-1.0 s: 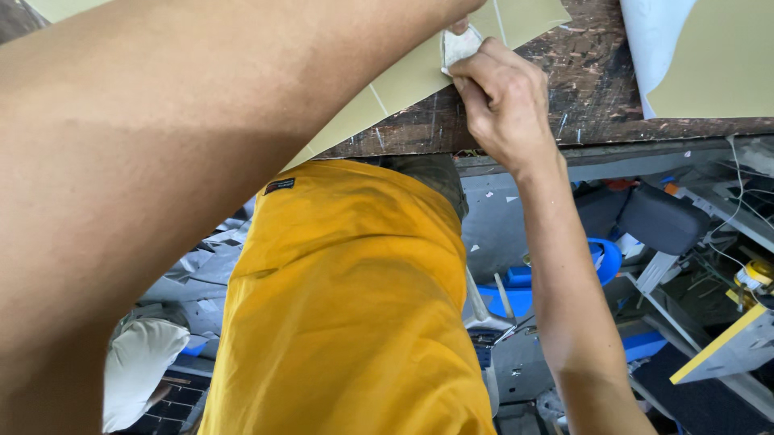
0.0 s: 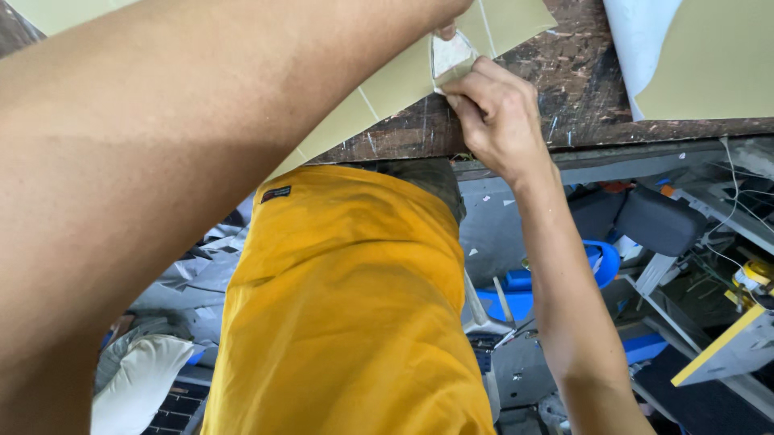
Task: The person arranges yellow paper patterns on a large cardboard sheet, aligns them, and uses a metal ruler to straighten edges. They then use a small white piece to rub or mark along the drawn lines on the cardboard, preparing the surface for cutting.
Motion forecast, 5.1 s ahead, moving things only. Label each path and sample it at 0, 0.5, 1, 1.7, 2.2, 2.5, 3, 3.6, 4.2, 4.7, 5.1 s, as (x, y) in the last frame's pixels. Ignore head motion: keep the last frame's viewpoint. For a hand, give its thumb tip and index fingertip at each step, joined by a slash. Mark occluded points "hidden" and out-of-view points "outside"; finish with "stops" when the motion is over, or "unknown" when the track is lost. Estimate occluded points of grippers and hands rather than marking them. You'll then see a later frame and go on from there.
tan sheet with white chalk lines: (387, 75) (387, 75) outside (177, 42) (198, 62) (172, 92) stops
small white triangular template: hidden hidden (424, 47) outside outside (321, 94) (258, 135) (254, 137) (255, 135) stops
white chalk stick: (439, 91) (547, 17) (462, 21) (401, 41) (360, 55) (336, 63) (273, 112) (272, 113) (273, 111) stops
right hand: (451, 94)/(448, 84) (544, 41)/(528, 31) (432, 52)/(444, 27) outside outside (340, 93)/(341, 81) (275, 137)/(272, 130) (272, 137)/(267, 132) (274, 143)/(259, 124) stops

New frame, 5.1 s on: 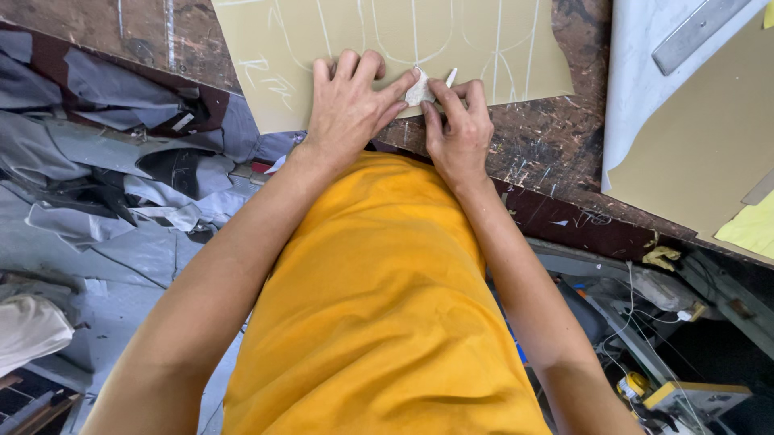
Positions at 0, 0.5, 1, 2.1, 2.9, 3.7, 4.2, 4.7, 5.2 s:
small white triangular template: (418, 89) (419, 91) (412, 92) (410, 76) (408, 75) (418, 77) (418, 76) (416, 73) (419, 83)
white chalk stick: (451, 77) (451, 79) (445, 65) (405, 54) (416, 72) (440, 104) (428, 72) (408, 54) (441, 112)
right hand: (426, 105)/(432, 83) (425, 106)/(432, 83) (426, 98)/(430, 81) (418, 59)/(411, 52) (433, 78)/(428, 73) (454, 111)/(449, 106) (437, 78)/(433, 68) (421, 58)/(416, 50) (455, 114)/(448, 112)

